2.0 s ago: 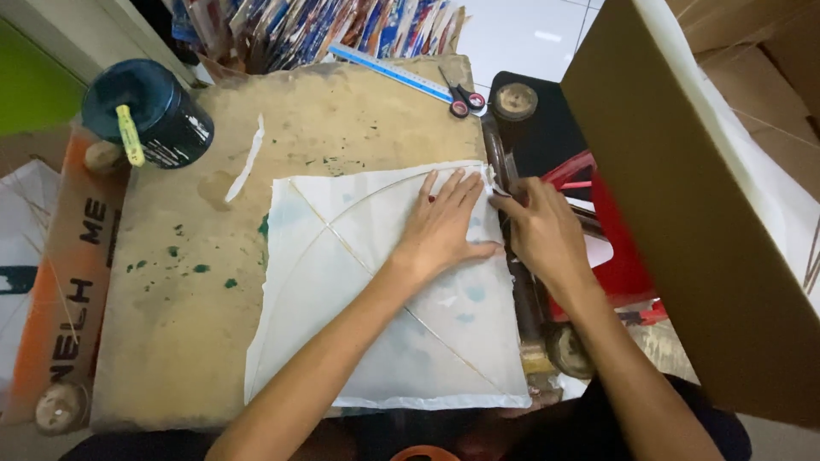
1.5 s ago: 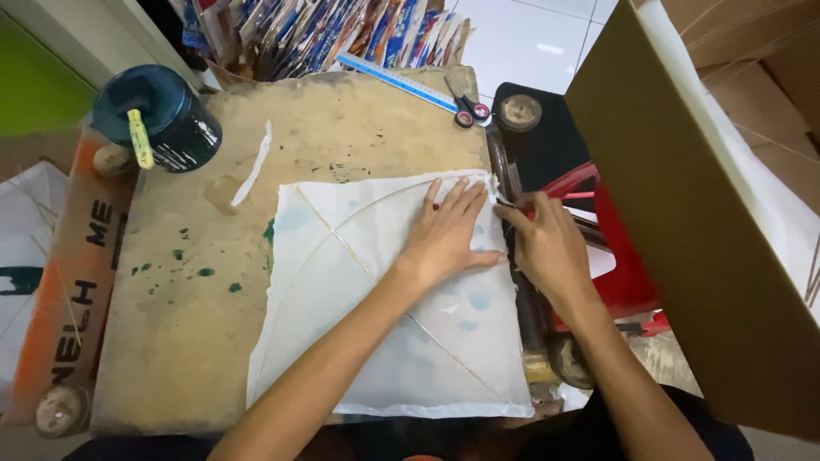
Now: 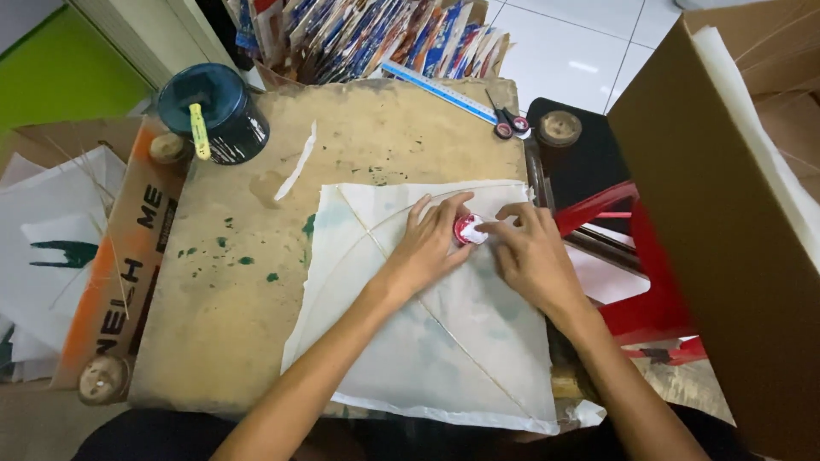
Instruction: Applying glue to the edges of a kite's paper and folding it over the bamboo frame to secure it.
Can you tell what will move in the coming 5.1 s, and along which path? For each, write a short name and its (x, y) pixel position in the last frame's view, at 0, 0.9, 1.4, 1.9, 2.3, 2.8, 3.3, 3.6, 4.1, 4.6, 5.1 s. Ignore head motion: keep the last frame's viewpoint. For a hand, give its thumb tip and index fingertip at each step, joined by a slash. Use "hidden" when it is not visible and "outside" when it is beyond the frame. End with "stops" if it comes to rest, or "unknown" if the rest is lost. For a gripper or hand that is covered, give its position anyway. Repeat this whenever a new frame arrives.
left hand: (472, 249)/(471, 195) (542, 277)/(542, 193) (539, 276)/(538, 195) (533, 277)/(535, 194) (536, 278)/(537, 191) (529, 260)/(522, 181) (467, 248)/(468, 191) (471, 241)/(470, 186) (539, 266)/(536, 210) (539, 271)/(532, 208) (538, 300)/(536, 205)
right hand: (503, 244)/(479, 234) (567, 246)/(552, 235) (566, 256)/(547, 237) (561, 261)/(545, 243) (557, 250)/(538, 239) (543, 242)/(521, 221) (496, 243)/(479, 234) (560, 241)/(527, 217) (562, 269)/(544, 252) (563, 271)/(544, 258) (560, 274)/(546, 270)

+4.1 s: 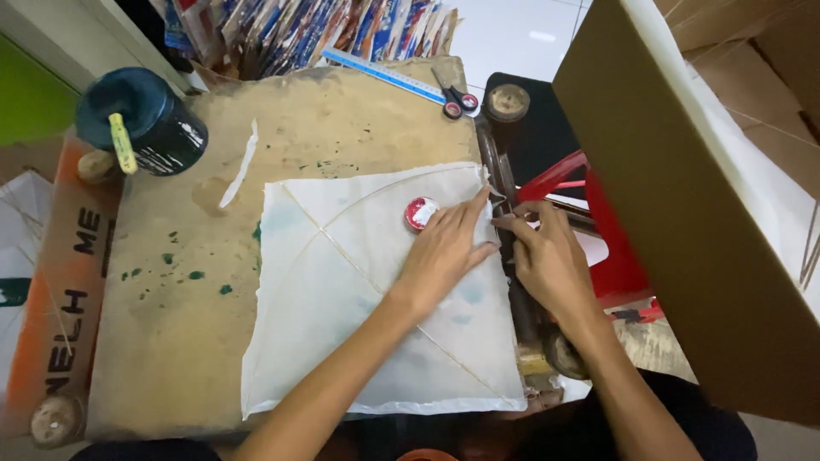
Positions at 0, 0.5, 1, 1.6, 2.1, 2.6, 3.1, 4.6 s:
left hand: (497, 245)/(488, 187) (498, 250)/(485, 186) (499, 279)/(486, 182) (501, 283)/(488, 189) (503, 286)/(486, 189) (498, 279)/(482, 223) (502, 280)/(485, 227) (507, 282)/(489, 206)
right hand: (521, 245)/(501, 229) (523, 247)/(503, 235) (520, 250)/(505, 248) (522, 257)/(503, 248) (536, 242)/(521, 232) (455, 218)/(440, 214) (458, 193)/(441, 205) (528, 268)/(500, 254)

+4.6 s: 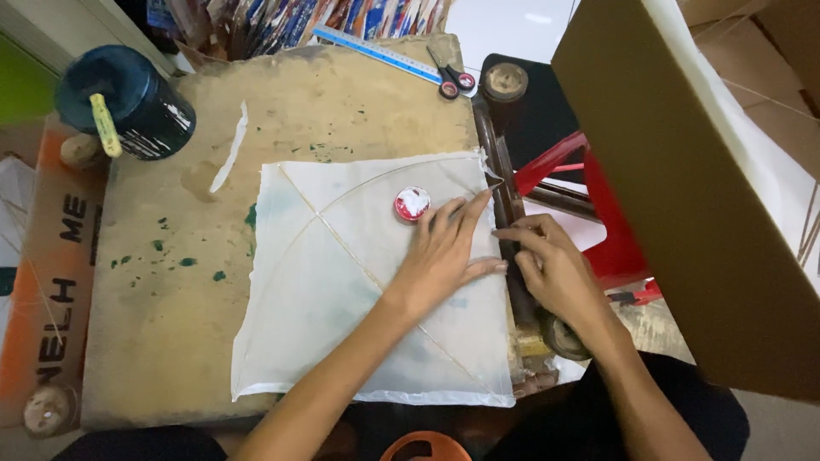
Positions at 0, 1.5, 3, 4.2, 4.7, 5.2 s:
left hand: (504, 265)/(486, 188) (497, 291)/(496, 195) (498, 251)/(514, 179) (493, 295)/(487, 239) (500, 296)/(499, 236) (501, 301)/(489, 231)
right hand: (525, 251)/(497, 237) (523, 272)/(493, 255) (512, 261)/(494, 237) (529, 278)/(510, 272) (539, 274)/(514, 265) (533, 282)/(516, 280)

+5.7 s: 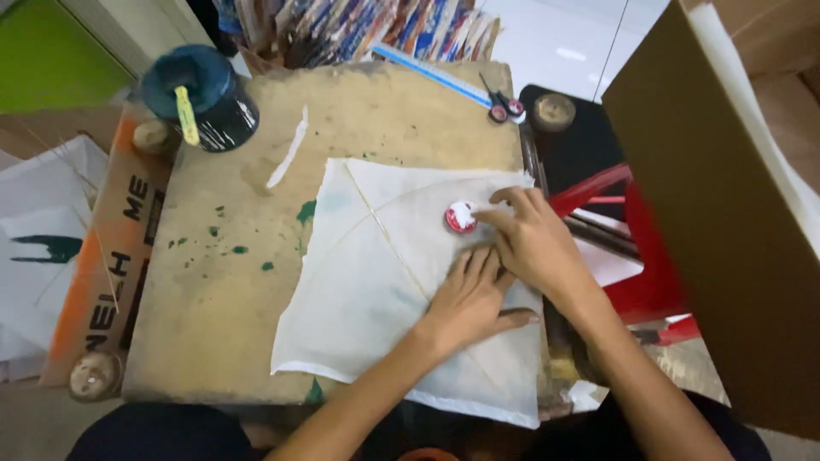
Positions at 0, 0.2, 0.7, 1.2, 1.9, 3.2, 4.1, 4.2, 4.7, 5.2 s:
left hand: (531, 320)/(517, 268) (534, 317)/(518, 263) (535, 316)/(520, 263) (534, 319)/(530, 246) (542, 345)/(533, 252) (541, 345)/(532, 251) (544, 323)/(524, 226) (546, 321)/(526, 227) (547, 320)/(517, 236) (547, 320)/(519, 236)
right hand: (503, 233)/(481, 221) (509, 233)/(480, 220) (503, 223)/(473, 219) (535, 219)/(507, 202) (574, 323)/(543, 299) (579, 329)/(549, 316) (570, 304)/(540, 283) (580, 302)/(553, 282) (508, 240)/(484, 228) (492, 214)/(471, 205)

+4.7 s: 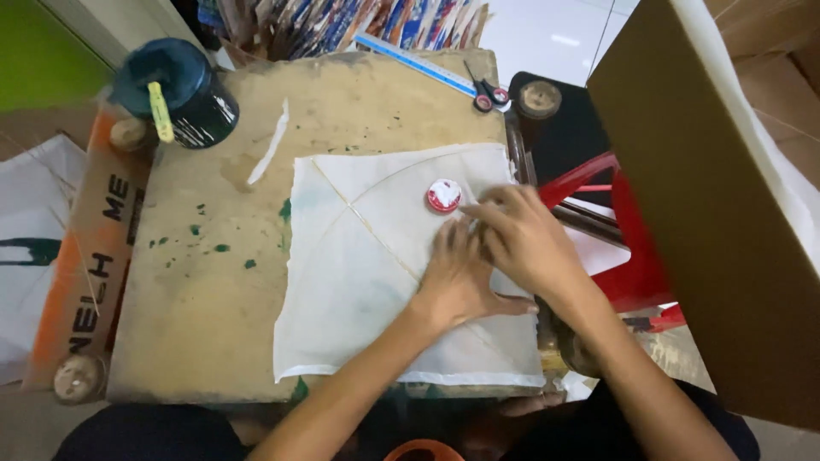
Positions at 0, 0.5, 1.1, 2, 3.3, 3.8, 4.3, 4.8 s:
small red cap of white glue: (443, 196) (444, 192) (440, 202) (440, 202) (444, 204) (442, 204) (433, 206) (424, 205)
left hand: (533, 311)/(503, 226) (532, 311)/(505, 226) (531, 314)/(513, 224) (537, 318)/(520, 225) (524, 301)/(504, 233) (461, 241)/(440, 208) (472, 276)/(454, 216) (456, 262)/(429, 205)
right hand: (493, 231)/(468, 219) (477, 205)/(455, 196) (566, 265)/(540, 256) (561, 306)/(531, 291) (484, 211)/(458, 206) (469, 203)/(452, 207) (564, 253)/(565, 200) (553, 260)/(573, 209)

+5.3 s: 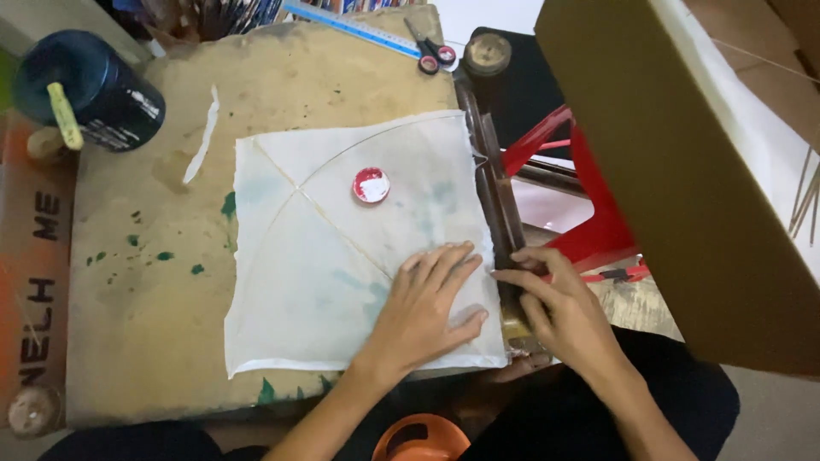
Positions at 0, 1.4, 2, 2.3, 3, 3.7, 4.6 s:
left hand: (486, 316)/(481, 259) (493, 320)/(485, 255) (491, 319)/(483, 255) (489, 322)/(474, 264) (486, 326)/(477, 260) (495, 332)/(486, 254) (495, 330)/(483, 252)
right hand: (529, 294)/(496, 279) (526, 299)/(492, 279) (524, 303)/(505, 300) (422, 215)/(399, 198) (429, 200)/(397, 185) (529, 309)/(502, 307) (508, 315)/(505, 312)

